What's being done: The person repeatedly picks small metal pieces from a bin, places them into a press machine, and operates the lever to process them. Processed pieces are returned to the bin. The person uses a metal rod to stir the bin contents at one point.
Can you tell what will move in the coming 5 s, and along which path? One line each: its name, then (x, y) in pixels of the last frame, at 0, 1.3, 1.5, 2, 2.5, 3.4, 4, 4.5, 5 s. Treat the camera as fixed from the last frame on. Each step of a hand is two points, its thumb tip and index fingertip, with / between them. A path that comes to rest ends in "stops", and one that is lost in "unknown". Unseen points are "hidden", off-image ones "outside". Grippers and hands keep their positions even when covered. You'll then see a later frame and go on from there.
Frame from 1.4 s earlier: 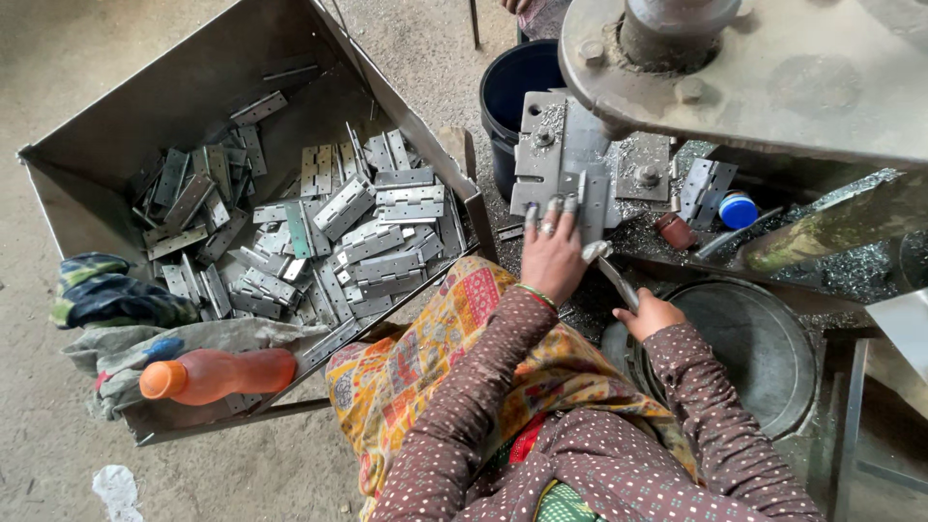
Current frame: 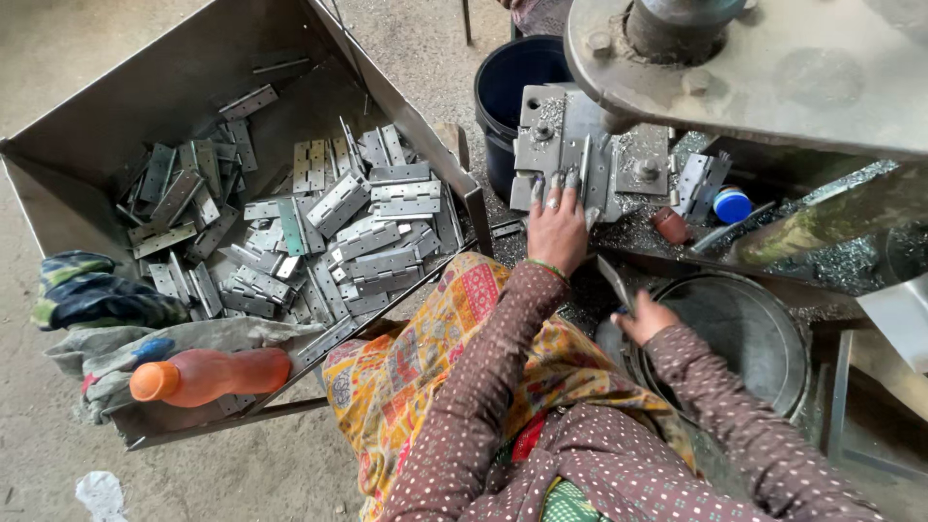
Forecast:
steel hinge: (584, 171) (582, 131) (587, 122) stops
steel hinge: hidden hidden hidden (397, 262) (403, 255) (542, 173) (542, 179) (547, 180) (585, 189)
metal lever handle: (616, 284) (619, 282) (616, 289) (643, 272) (654, 263) (618, 274) (616, 274) (617, 277) (619, 270)
left hand: (582, 212)/(571, 199) (578, 194)/(574, 186) (582, 177)/(577, 168) (491, 237)/(489, 213) (407, 263)/(384, 247) (558, 235)/(579, 200) (561, 217)/(572, 189) (548, 239)/(568, 204) (588, 231)/(572, 208)
right hand: (609, 315)/(635, 301) (612, 310)/(637, 301) (608, 310)/(633, 304) (633, 302)/(654, 298) (649, 294)/(666, 295) (616, 301)/(640, 292) (613, 303)/(640, 298) (614, 303)/(640, 297) (613, 298)/(643, 288)

